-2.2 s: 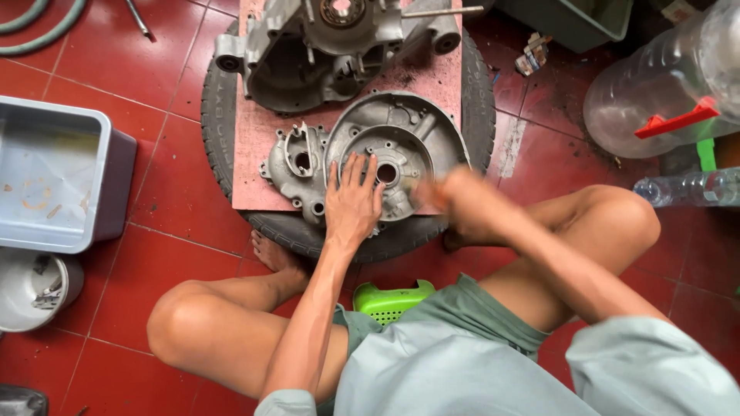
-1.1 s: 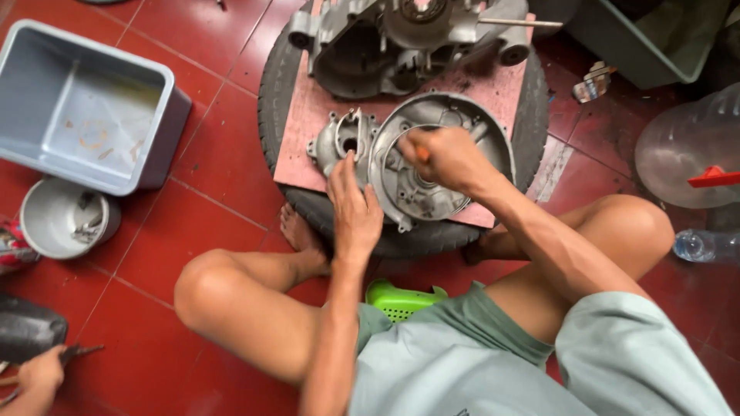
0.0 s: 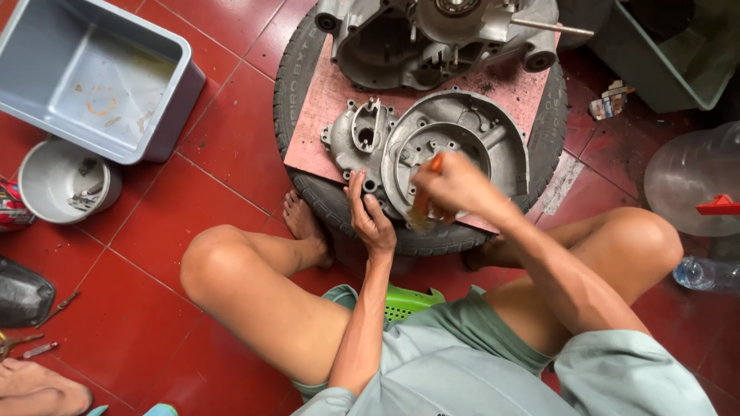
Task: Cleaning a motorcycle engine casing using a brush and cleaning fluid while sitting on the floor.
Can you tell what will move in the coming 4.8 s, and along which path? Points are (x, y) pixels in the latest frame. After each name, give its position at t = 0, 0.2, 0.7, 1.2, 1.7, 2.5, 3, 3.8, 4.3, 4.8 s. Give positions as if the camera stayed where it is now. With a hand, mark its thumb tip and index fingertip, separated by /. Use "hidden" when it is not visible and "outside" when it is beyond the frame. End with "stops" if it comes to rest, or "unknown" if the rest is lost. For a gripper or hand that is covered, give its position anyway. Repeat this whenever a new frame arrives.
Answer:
orange-handled paintbrush: (425, 191) (417, 171) (409, 157) (498, 105) (516, 108) (516, 101) (495, 118) (503, 124) (521, 142) (522, 154)
left hand: (367, 193)/(364, 170) (366, 195)/(363, 171) (389, 193)/(361, 171) (390, 196)/(354, 172) (467, 146)/(455, 111) (466, 151)/(474, 110) (464, 148)/(472, 113) (467, 143)/(474, 106) (468, 141)/(474, 107) (465, 143)/(471, 111)
right hand: (420, 181)/(420, 204) (401, 165)/(403, 183) (396, 143)/(395, 164) (498, 88)/(500, 110) (501, 91)/(497, 107) (516, 92)/(519, 105) (486, 123)/(491, 122) (505, 122)/(513, 129) (517, 149)/(526, 157) (510, 154)/(514, 163)

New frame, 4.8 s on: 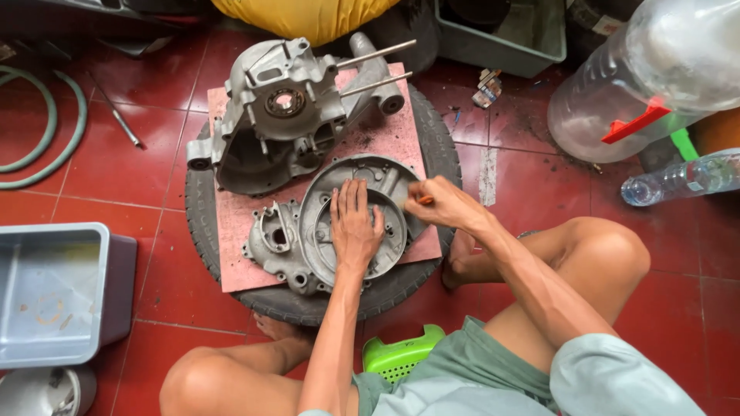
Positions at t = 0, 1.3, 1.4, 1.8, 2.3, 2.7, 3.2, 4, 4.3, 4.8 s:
orange-handled paintbrush: (419, 201) (317, 196) (283, 205) (271, 222) (239, 248) (251, 256) (270, 197) (289, 255) (294, 267) (331, 303)
left hand: (374, 207)/(364, 182) (298, 226)/(299, 228) (272, 257)/(276, 273) (302, 268)/(300, 267) (293, 279)/(302, 276) (308, 264)/(264, 287) (299, 277)/(261, 276) (288, 291)/(259, 275) (287, 295)/(261, 273) (298, 288)/(262, 267)
right hand: (409, 207)/(417, 210) (311, 192)/(312, 205) (271, 201)/(272, 213) (262, 223)/(268, 235) (226, 256)/(236, 250) (258, 268)/(274, 256) (253, 188)/(253, 203) (282, 258)/(290, 280) (283, 265)/(299, 284) (315, 305)/(328, 309)

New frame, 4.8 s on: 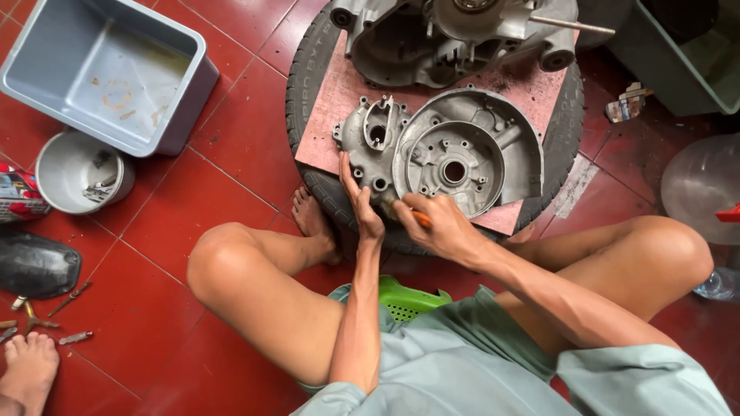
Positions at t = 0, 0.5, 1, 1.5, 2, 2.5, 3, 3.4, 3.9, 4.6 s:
orange-handled paintbrush: (414, 215) (404, 224) (395, 163) (369, 185) (364, 192) (374, 196) (396, 199) (381, 205) (341, 183) (340, 96)
left hand: (369, 189)/(346, 153) (353, 185)/(346, 155) (339, 190)/(335, 173) (339, 203)/(352, 185) (335, 203)/(351, 187) (350, 196)/(351, 184) (356, 190)/(345, 178) (349, 191)/(343, 179) (332, 197)/(346, 181) (386, 189)/(363, 164)
right hand: (399, 209)/(407, 218) (390, 216)/(401, 231) (385, 164)/(379, 145) (363, 192)/(368, 200) (358, 201)/(374, 203) (371, 206)/(384, 209) (386, 202)/(390, 206) (370, 212)/(380, 215) (338, 199)/(335, 189) (328, 108)/(338, 105)

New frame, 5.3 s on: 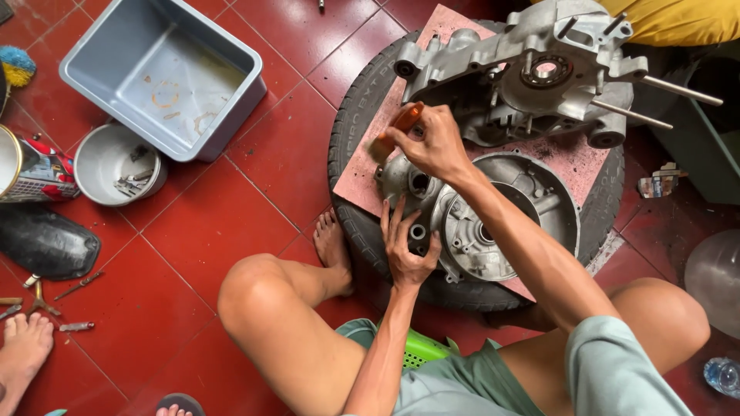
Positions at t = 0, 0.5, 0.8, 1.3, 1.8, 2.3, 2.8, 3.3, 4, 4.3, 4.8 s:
orange-handled paintbrush: (397, 127) (409, 122) (412, 122) (408, 126) (405, 129) (417, 129) (436, 121) (414, 128) (392, 222) (398, 237) (450, 192)
left hand: (440, 231)/(424, 212) (433, 229)/(423, 213) (434, 228)/(425, 213) (434, 228)/(425, 212) (434, 226)/(422, 211) (434, 226)/(423, 212) (431, 226)/(422, 211) (432, 228)/(421, 213) (357, 230)/(373, 205) (385, 229)/(388, 213) (396, 231)/(398, 212)
right hand: (385, 133)/(397, 134) (399, 126)/(406, 124) (403, 127)/(407, 121) (393, 134)/(400, 130) (397, 139)/(402, 137) (404, 141)/(413, 136) (426, 127)/(434, 128) (400, 127)/(413, 130) (395, 237)/(394, 229) (407, 253)/(402, 239) (445, 197)/(444, 193)

